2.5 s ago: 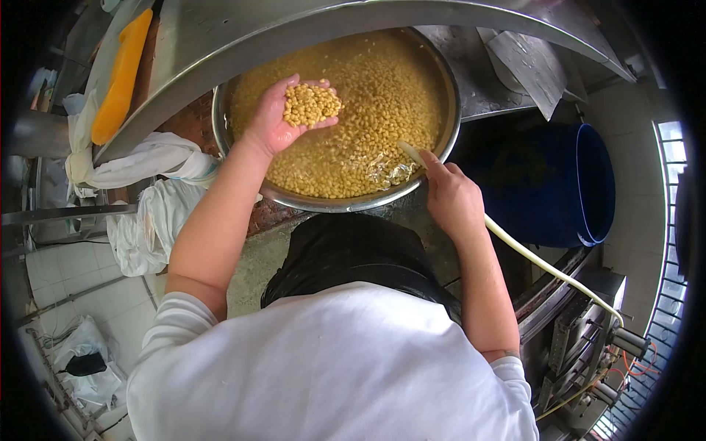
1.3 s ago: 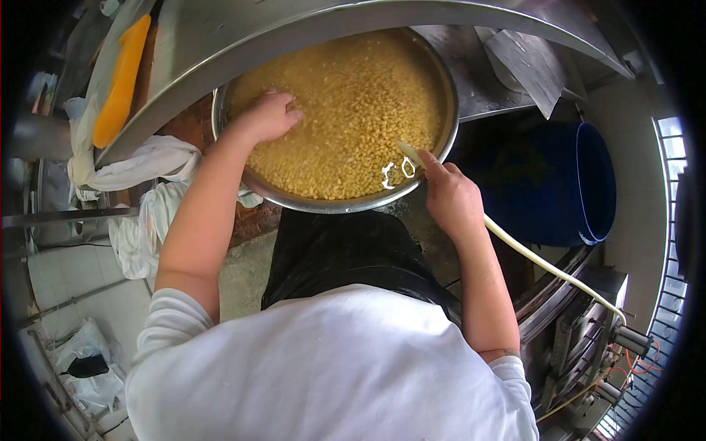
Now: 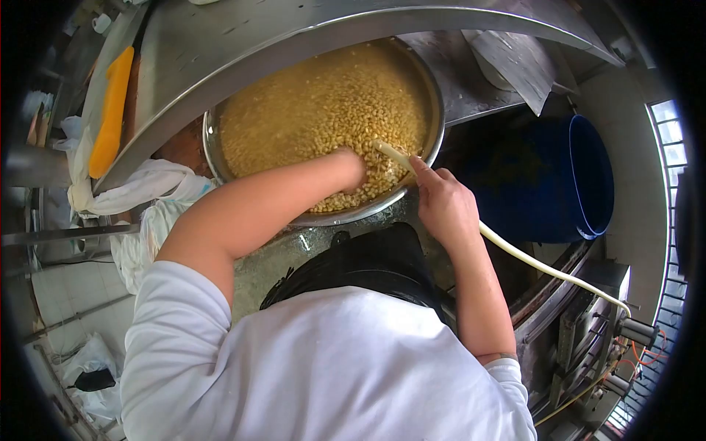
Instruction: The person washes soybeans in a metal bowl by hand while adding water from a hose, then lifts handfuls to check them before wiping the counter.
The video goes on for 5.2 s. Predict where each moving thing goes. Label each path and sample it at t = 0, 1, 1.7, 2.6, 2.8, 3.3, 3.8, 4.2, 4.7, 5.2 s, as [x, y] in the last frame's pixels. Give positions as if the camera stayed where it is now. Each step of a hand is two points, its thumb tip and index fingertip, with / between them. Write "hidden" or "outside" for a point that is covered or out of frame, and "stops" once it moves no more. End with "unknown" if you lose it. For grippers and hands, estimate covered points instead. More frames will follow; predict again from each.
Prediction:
cream rubber water hose: [505, 246] [495, 233] [494, 230] [502, 233] stops
left hand: [341, 189]/[346, 182] [301, 131]/[307, 112] [285, 120]/[276, 116] [308, 109]/[303, 123] [305, 105]/[318, 121] [306, 96]/[325, 108] [300, 92]/[328, 110] [294, 88]/[330, 107] [289, 84]/[326, 100] [289, 81]/[330, 90]
right hand: [426, 184]/[416, 157] [433, 179]/[426, 148] [421, 170]/[413, 149] stops

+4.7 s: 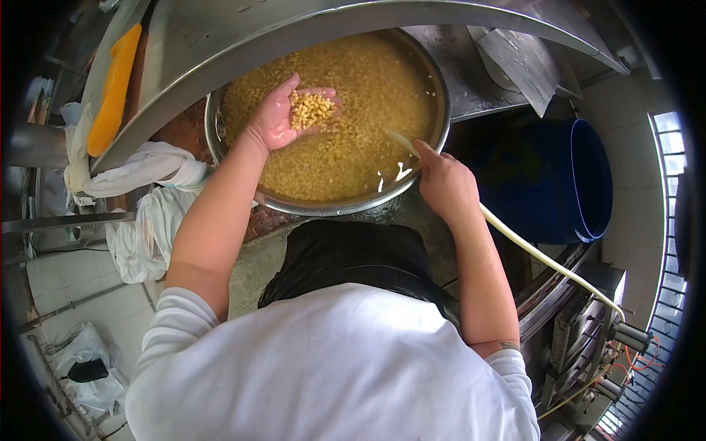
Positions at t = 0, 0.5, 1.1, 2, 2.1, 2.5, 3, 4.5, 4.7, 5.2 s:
handful of yellow soybeans: [312, 110] [320, 109] [374, 124] [386, 136] [387, 136] [388, 132] [389, 135] [378, 137] stops
left hand: [296, 72]/[332, 89] [295, 68]/[336, 80] [332, 87]/[387, 92] [341, 92]/[398, 104] [341, 92]/[399, 104] [339, 92]/[401, 105] [336, 92]/[401, 103] [334, 90]/[398, 101] [336, 90]/[399, 102] [340, 91]/[401, 101]
right hand: [428, 165]/[420, 141] [427, 167]/[419, 143] [423, 169]/[417, 154] [436, 171]/[435, 158] [432, 167]/[433, 155] [393, 159]/[382, 148] [400, 146]/[401, 139] [387, 143]/[384, 139] [389, 142]/[386, 135] [393, 130]/[392, 119]

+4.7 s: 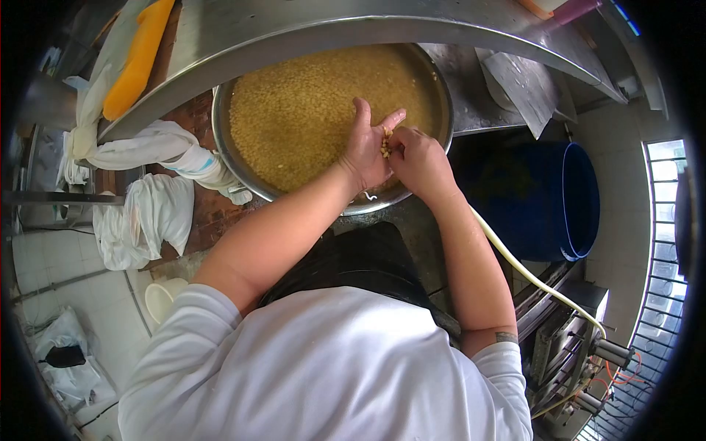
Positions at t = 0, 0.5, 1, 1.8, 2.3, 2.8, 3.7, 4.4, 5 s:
cream rubber water hose: [487, 232] [487, 232] [487, 232] [487, 232] [487, 232] [487, 232] [487, 232] [520, 253] [523, 256]
left hand: [352, 94]/[408, 112] [355, 95]/[410, 112] [355, 92]/[415, 115] [357, 94]/[414, 113] [356, 99]/[413, 118] [365, 97]/[414, 122] [367, 96]/[414, 123] [383, 102]/[379, 95] [330, 124]/[318, 93]
right hand: [397, 149]/[394, 143] [403, 138]/[403, 128] [407, 117]/[402, 109] [394, 92]/[393, 79] [382, 71]/[374, 67] [416, 158]/[382, 136] [531, 205]/[532, 195] [445, 195]/[443, 183] [447, 200]/[447, 186]

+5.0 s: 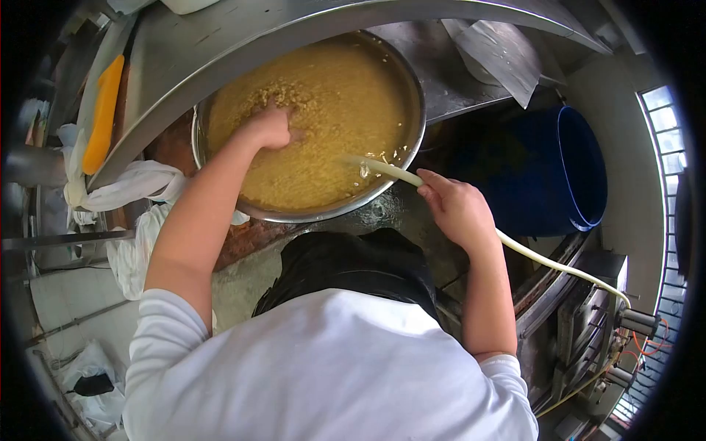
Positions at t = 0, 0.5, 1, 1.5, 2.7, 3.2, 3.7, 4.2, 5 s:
cream rubber water hose: [500, 236] [491, 236] [487, 240] [482, 235] [483, 232] [482, 230] [483, 230] [489, 223] [506, 213]
left hand: [302, 133]/[288, 105] [293, 120]/[271, 120] [281, 119]/[282, 124] [287, 99]/[290, 117] [360, 176]/[361, 182] [358, 174]/[359, 180] [325, 131]/[322, 131] [305, 44]/[287, 28] [394, 189]/[398, 156]
right hand: [421, 188]/[421, 173] [419, 187]/[420, 174] [416, 190]/[417, 177] [417, 191]/[418, 177] [417, 188]/[417, 174] [416, 186]/[417, 173] [417, 188]/[418, 175] [418, 190]/[420, 175] [438, 103]/[436, 101]

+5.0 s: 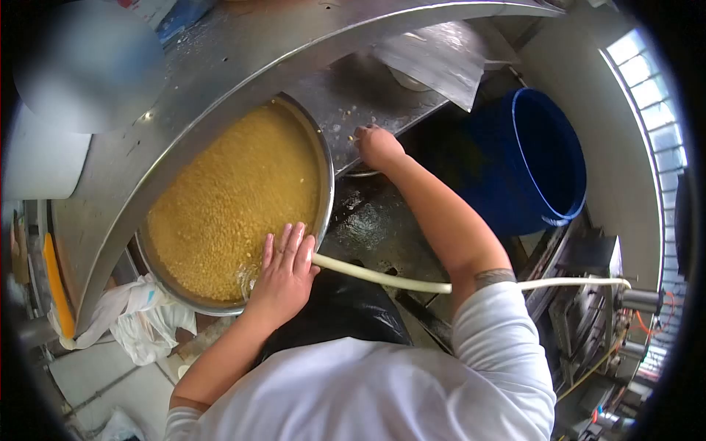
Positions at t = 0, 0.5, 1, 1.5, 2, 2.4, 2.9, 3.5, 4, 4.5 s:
cream rubber water hose: [428, 287] [429, 285] [435, 285] [413, 287] [407, 283] [421, 283] [445, 288] [396, 289] [374, 288] [413, 288]
right hand: [360, 141]/[359, 137] [348, 110]/[345, 105] [309, 88]/[315, 90] [241, 111]/[237, 89] [215, 128]/[212, 112] [206, 163]/[207, 151] [335, 165]/[332, 157] [294, 128]/[290, 116] [266, 104]/[261, 88] [358, 97]/[362, 89]

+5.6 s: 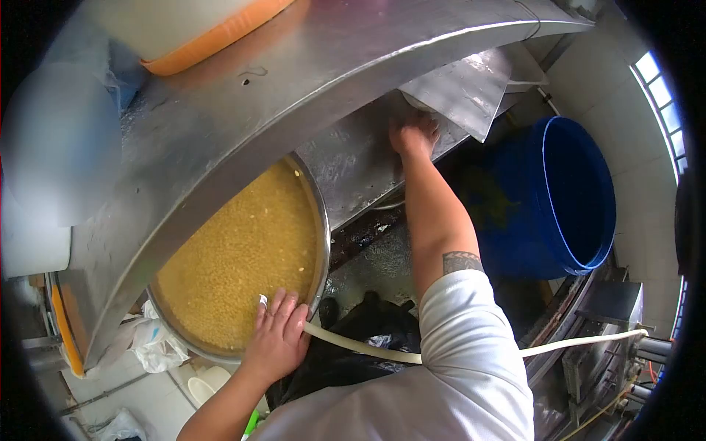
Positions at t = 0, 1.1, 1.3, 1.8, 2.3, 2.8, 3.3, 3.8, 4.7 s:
cream rubber water hose: [414, 358] [425, 358] [430, 359] [419, 357] [429, 366] [461, 403] [409, 411] [395, 425] [334, 366]
left hand: [304, 329]/[302, 305] [302, 329]/[303, 306] [302, 329]/[302, 306] [303, 329]/[302, 306] [305, 328]/[299, 305] [308, 333]/[298, 303] [257, 320]/[255, 280] [218, 263]/[227, 232] [199, 206]/[190, 182]
right hand: [390, 118]/[416, 106] [402, 121]/[403, 116] [401, 127]/[400, 125] [345, 141]/[348, 137] [379, 168]/[376, 161] [338, 349]/[333, 326] [338, 363]/[325, 340] [340, 373]/[325, 353] [344, 372]/[330, 357]

